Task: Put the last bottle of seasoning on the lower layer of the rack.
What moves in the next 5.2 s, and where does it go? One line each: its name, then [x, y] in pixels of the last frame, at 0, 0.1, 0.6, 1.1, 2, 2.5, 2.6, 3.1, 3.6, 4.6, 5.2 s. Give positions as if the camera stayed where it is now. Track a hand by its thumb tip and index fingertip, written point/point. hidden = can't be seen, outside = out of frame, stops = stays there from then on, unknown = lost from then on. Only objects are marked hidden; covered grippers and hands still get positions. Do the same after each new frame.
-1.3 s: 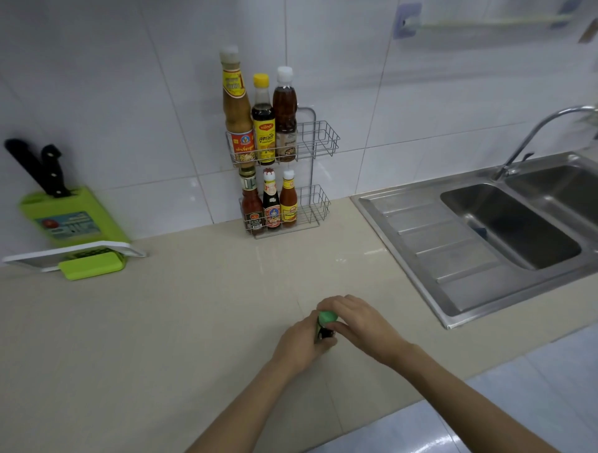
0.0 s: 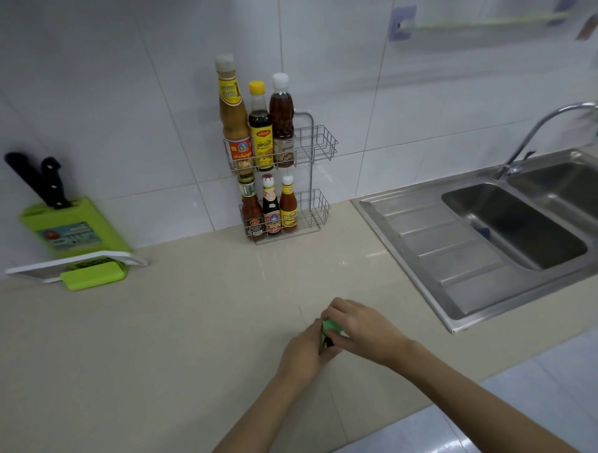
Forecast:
small green-capped seasoning bottle: [329, 337] [330, 336] [331, 337] [330, 336] [330, 335] [328, 334] [329, 332] [329, 328] [328, 329] [332, 290] [310, 252]
left hand: [341, 342]/[332, 330] [340, 341]/[334, 324] [340, 343]/[332, 329] [341, 344]/[333, 337] [342, 341]/[330, 329] [340, 343]/[331, 330] [340, 342]/[329, 330] [338, 341]/[329, 329] [340, 337]/[328, 328] [328, 314]/[323, 290] [301, 261]/[315, 265]
right hand: [330, 328]/[324, 318] [332, 327]/[322, 318] [331, 334]/[322, 318] [322, 335]/[331, 311] [339, 332]/[335, 312] [333, 327]/[334, 313] [333, 327]/[341, 310] [325, 323]/[341, 309] [324, 320]/[348, 320] [341, 264]/[353, 275] [315, 223]/[312, 225]

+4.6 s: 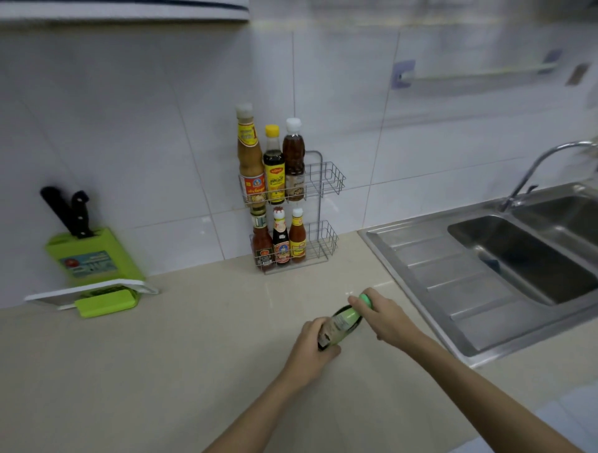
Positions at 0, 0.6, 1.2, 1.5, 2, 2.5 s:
small green-capped seasoning bottle: [342, 323] [319, 284] [330, 234] [321, 227] [313, 230] [309, 230]
left hand: [338, 348]/[333, 323] [311, 292]/[325, 297] [261, 280]/[265, 279] [256, 265]/[247, 262] [260, 264]/[262, 246] [248, 268]/[252, 242]
right hand: [351, 297]/[362, 307] [325, 256]/[321, 257] [331, 222]/[333, 217] [324, 218]/[326, 211] [315, 224]/[315, 218] [309, 231]/[312, 215]

